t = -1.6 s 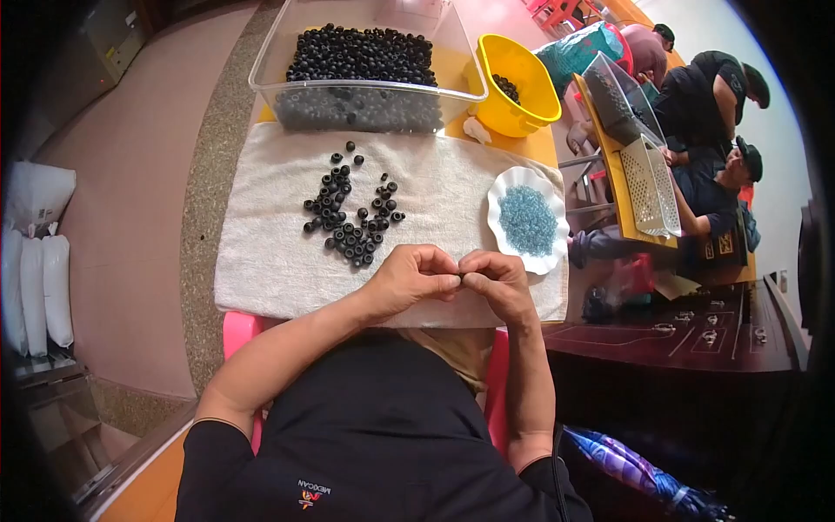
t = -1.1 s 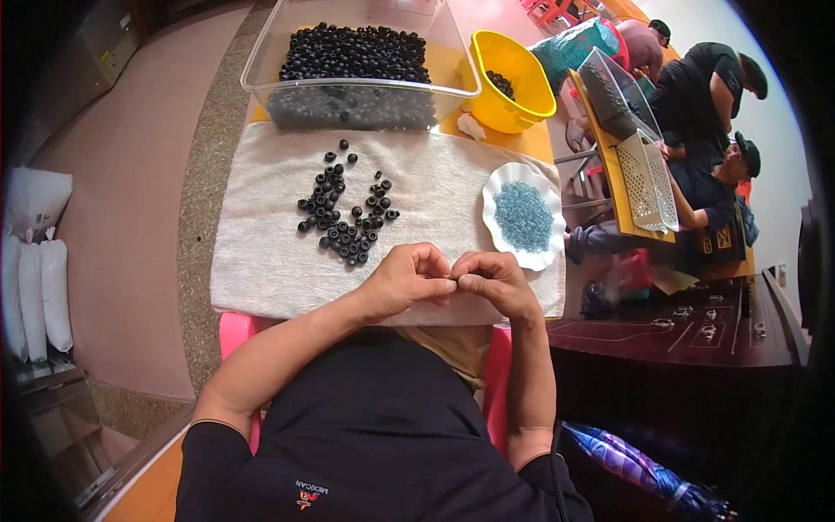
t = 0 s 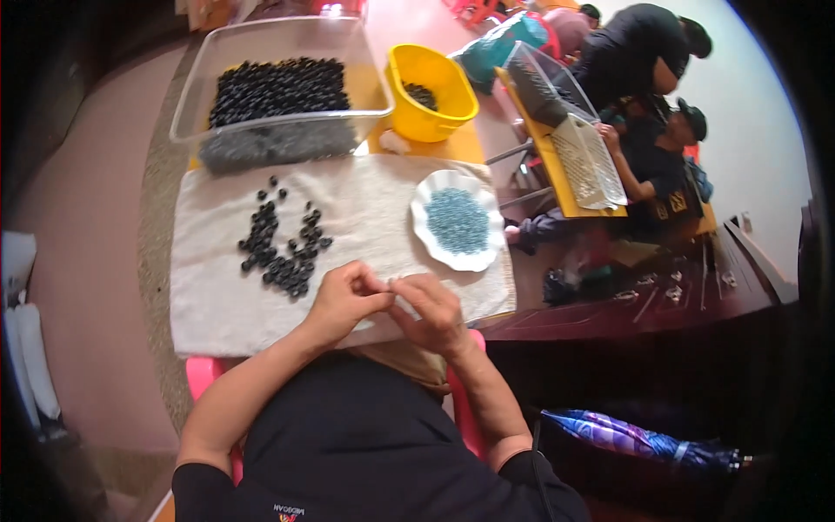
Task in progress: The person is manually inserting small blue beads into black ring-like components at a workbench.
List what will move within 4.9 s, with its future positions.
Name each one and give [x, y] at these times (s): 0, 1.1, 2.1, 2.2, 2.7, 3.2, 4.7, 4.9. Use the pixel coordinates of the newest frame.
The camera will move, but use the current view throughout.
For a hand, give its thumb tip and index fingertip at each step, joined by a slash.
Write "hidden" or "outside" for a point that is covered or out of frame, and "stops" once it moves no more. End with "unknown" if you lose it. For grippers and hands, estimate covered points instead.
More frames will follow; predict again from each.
black ring bead: [391, 291] [392, 288] [395, 292] [395, 291] [431, 234] [461, 95] hidden hidden
left hand: [390, 298]/[379, 289] [388, 291]/[378, 284] [390, 289]/[388, 287] [390, 289]/[389, 287] [387, 281]/[389, 278] [390, 282]/[393, 281] outside outside
right hand: [395, 303]/[396, 283] [390, 301]/[397, 280] [401, 298]/[399, 286] [401, 297]/[398, 287] [437, 240]/[435, 234] [487, 89]/[492, 84] [364, 302]/[358, 291] [364, 304]/[359, 293]

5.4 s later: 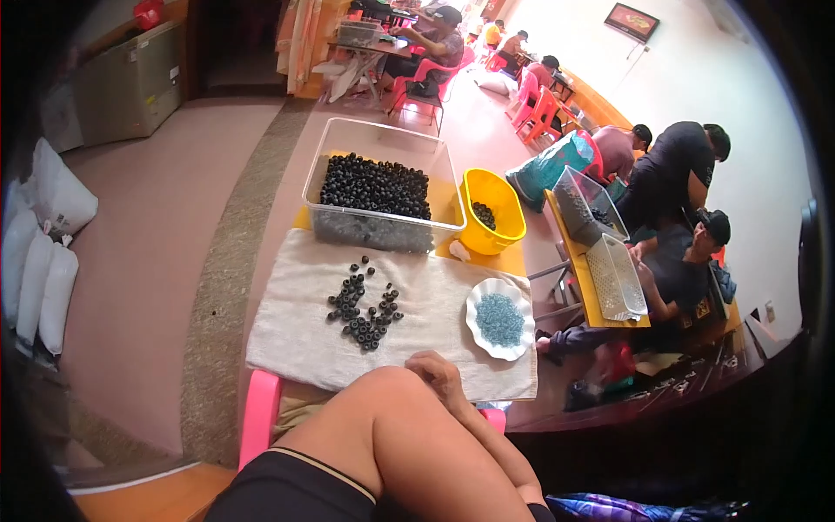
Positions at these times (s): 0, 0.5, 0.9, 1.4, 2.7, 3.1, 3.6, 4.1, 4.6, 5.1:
black ring bead: [398, 316] [398, 316] [398, 316] [397, 313] [402, 330] [399, 348] stops
left hand: outside outside [427, 381]/[426, 375] [408, 364]/[406, 363] [392, 343]/[393, 337] [396, 352]/[397, 342] stops
right hand: [410, 373]/[410, 364] [415, 372]/[415, 362] [410, 342]/[410, 330] [406, 319]/[405, 311] [408, 340]/[407, 324] [400, 363]/[401, 343] [458, 352]/[461, 339] [481, 349]/[482, 339] stops

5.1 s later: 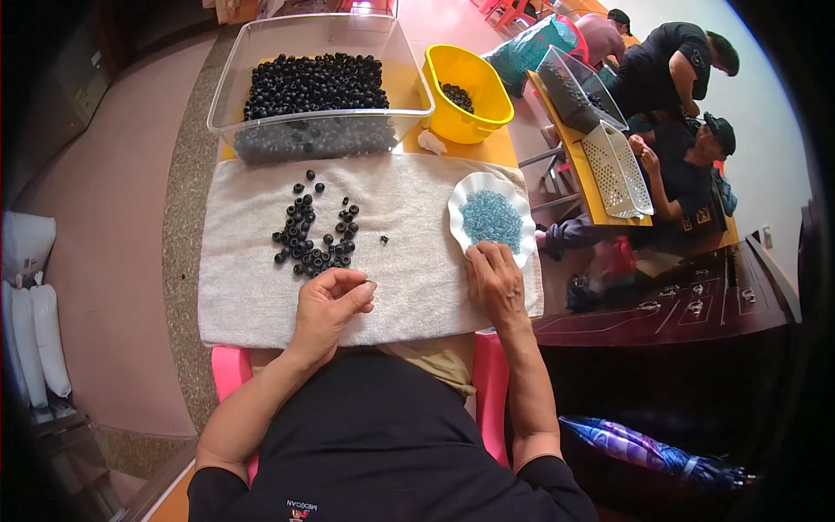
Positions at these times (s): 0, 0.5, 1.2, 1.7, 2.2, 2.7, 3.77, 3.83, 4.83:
black ring bead: [369, 282] [368, 281] [374, 286] [388, 300] [390, 306] [381, 294] [388, 275] [391, 275] [397, 280]
small black plug insert: [384, 240] [384, 240] [384, 240] [384, 240] [384, 240] [384, 240] [394, 269] [394, 272] hidden
left hand: [366, 289]/[365, 279] [365, 288]/[364, 279] [370, 292]/[372, 283] [383, 307]/[386, 298] [383, 310]/[382, 305] [373, 295]/[372, 290] [380, 282]/[383, 277] [383, 279]/[386, 274] [392, 284]/[396, 279]
right hand: [474, 262]/[474, 251] [476, 264]/[476, 256] [482, 262]/[482, 254] [394, 303]/[394, 294] [396, 309]/[391, 303] [391, 301]/[386, 282] [399, 268]/[390, 261] [401, 268]/[394, 261] [401, 277]/[406, 273]

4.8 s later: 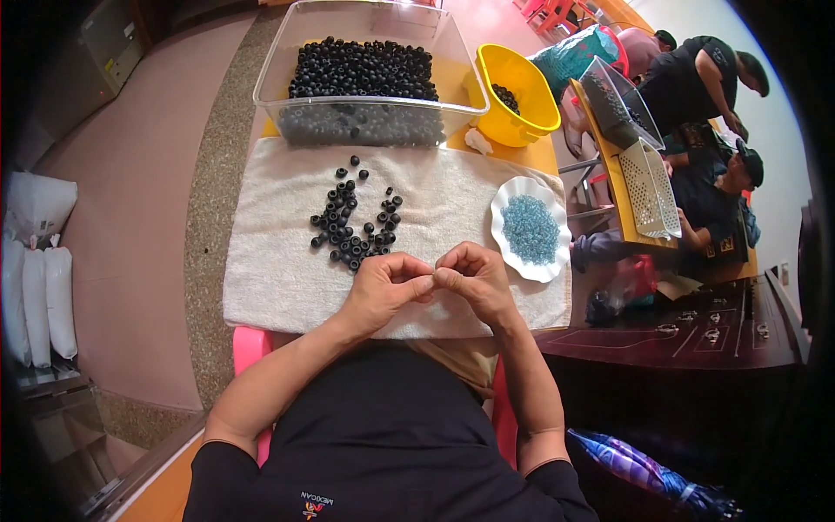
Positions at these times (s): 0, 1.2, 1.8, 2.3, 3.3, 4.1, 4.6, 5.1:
black ring bead: [397, 200] [397, 200] [397, 200] [397, 200] [397, 200] [415, 216] [418, 263] [422, 269]
left hand: [430, 280]/[434, 275] [427, 276]/[429, 273] [427, 276]/[427, 274] [423, 270]/[424, 270] [430, 286]/[429, 280] [431, 286]/[431, 279] [410, 259]/[419, 256] [416, 268]/[420, 263]
right hand: [439, 274]/[443, 270] [441, 281]/[444, 271] [430, 287]/[444, 272] [427, 281]/[435, 269] [465, 184]/[465, 167] [422, 225]/[416, 210] [421, 270]/[417, 256] [422, 288]/[419, 270]

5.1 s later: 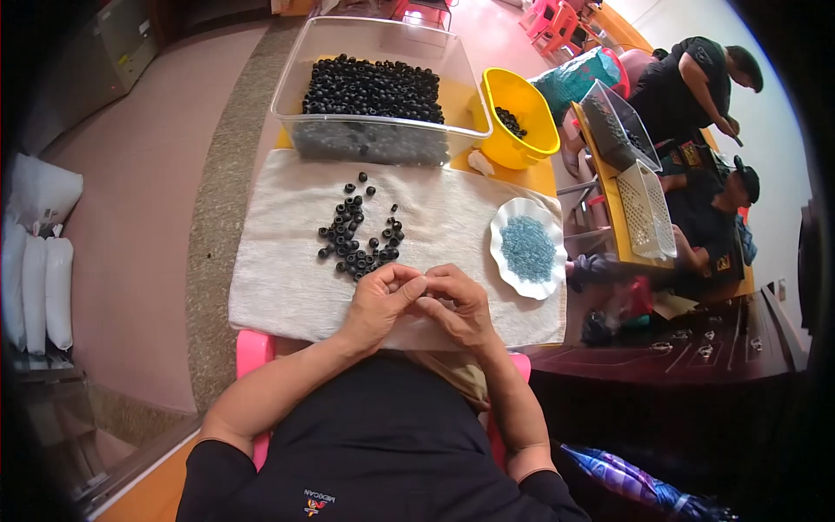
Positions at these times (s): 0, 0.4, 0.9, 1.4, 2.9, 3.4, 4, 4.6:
right hand: [422, 301]/[420, 284] [430, 296]/[425, 284] [423, 300]/[432, 284] [499, 283]/[508, 271] [507, 286]/[513, 273] stops

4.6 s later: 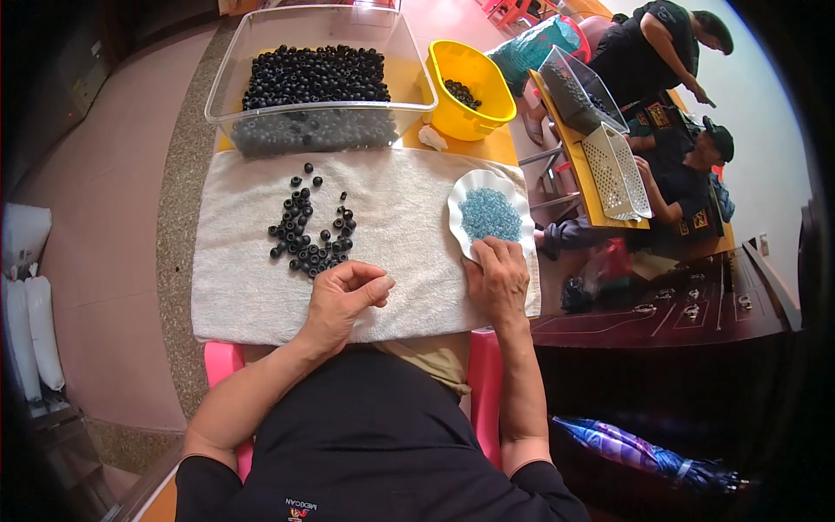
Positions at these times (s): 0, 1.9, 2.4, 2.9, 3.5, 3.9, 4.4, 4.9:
right hand: [473, 261]/[478, 246] [483, 274]/[492, 261] [486, 271]/[487, 259] [496, 261]/[497, 248] [502, 256]/[504, 244] [487, 271]/[484, 259] [464, 284]/[458, 272] [458, 279]/[460, 269]

